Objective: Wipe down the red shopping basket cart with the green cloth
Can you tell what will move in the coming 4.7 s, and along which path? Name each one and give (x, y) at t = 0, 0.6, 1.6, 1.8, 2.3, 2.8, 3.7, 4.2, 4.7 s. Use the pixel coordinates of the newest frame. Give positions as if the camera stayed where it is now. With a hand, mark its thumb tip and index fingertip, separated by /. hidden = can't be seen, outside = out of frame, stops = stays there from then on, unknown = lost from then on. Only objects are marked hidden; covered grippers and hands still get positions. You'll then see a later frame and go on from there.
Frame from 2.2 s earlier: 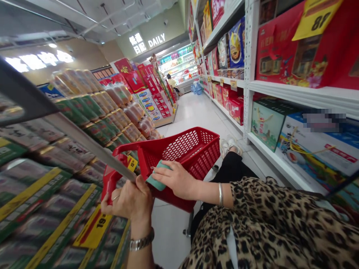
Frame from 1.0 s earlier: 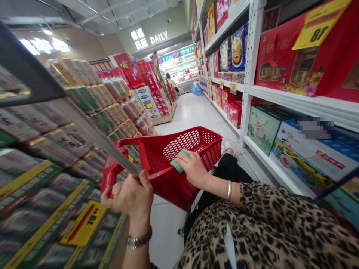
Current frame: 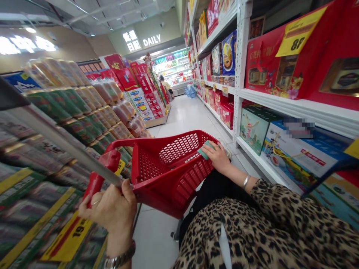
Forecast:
green cloth: (205, 150) (204, 150) (176, 172) (182, 168) (201, 154) (202, 151) (168, 176) (203, 150) (213, 140)
left hand: (126, 182)/(126, 194) (118, 189)/(118, 195) (123, 189)/(122, 199) (120, 190)/(121, 198) (120, 190)/(121, 198) (125, 189)/(126, 196) (125, 189)/(124, 198) (121, 191)/(119, 186) (102, 180)/(109, 180)
right hand: (210, 153)/(200, 149) (210, 153)/(201, 145) (178, 173)/(168, 170) (186, 169)/(176, 166) (209, 155)/(198, 151) (210, 154)/(199, 147) (174, 177)/(163, 174) (209, 151)/(199, 148) (218, 143)/(211, 137)

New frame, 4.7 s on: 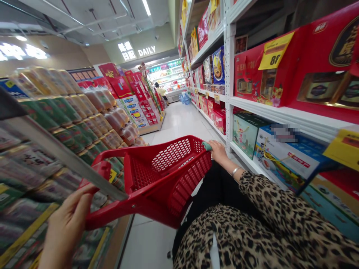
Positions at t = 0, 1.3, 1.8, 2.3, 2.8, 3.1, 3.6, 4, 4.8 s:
red shopping basket cart: (158, 176) hidden (139, 192) (136, 179) (138, 173) (145, 171) (148, 168) (149, 169) (154, 171)
green cloth: (207, 146) (159, 193) (158, 178) (158, 172) (157, 170) (164, 155) (158, 158) (163, 159) (179, 166)
right hand: (211, 149)/(205, 143) (162, 194)/(152, 193) (163, 179)/(151, 178) (161, 177)/(151, 170) (163, 172)/(149, 169) (168, 158)/(157, 155) (159, 162)/(150, 159) (167, 161)/(155, 159) (186, 167)/(170, 165)

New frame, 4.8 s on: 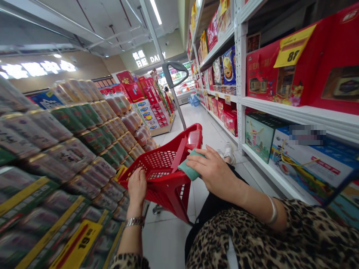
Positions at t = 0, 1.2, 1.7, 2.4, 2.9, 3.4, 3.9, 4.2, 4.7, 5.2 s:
red shopping basket cart: (165, 170) (169, 172) (170, 171) (181, 161) (181, 160) (177, 164) (173, 168) (169, 168) (169, 163) (170, 158)
green cloth: (191, 166) (190, 159) (187, 157) (183, 177) (186, 178) (194, 160) (192, 167) (189, 189) (195, 174) (189, 180)
left hand: (142, 172)/(145, 169) (163, 182)/(162, 175) (144, 198)/(146, 200) (163, 186)/(164, 182) (156, 187)/(158, 189) (160, 196)/(159, 202) (155, 187)/(152, 181) (156, 189)/(151, 183) (167, 183)/(164, 178) (176, 178)/(175, 174)
right hand: (198, 167)/(183, 165) (188, 160)/(184, 160) (186, 157)/(183, 159) (181, 180)/(178, 181) (186, 179)/(180, 179) (195, 161)/(188, 161) (192, 169)/(189, 170) (186, 192)/(185, 193) (195, 176)/(190, 175) (190, 183)/(184, 180)

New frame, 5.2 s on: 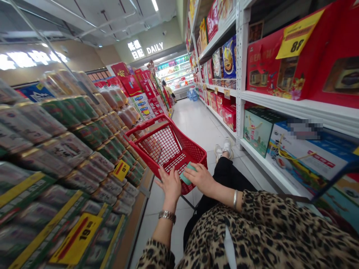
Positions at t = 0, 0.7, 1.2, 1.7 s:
green cloth: (187, 174) (188, 180) (189, 178) (197, 164)
left hand: (174, 172)/(173, 169) (173, 176)/(170, 171) (157, 163)/(159, 162) (162, 163)/(162, 163)
right hand: (188, 177)/(182, 175) (187, 183)/(182, 180) (188, 181)/(183, 180) (198, 166)/(192, 164)

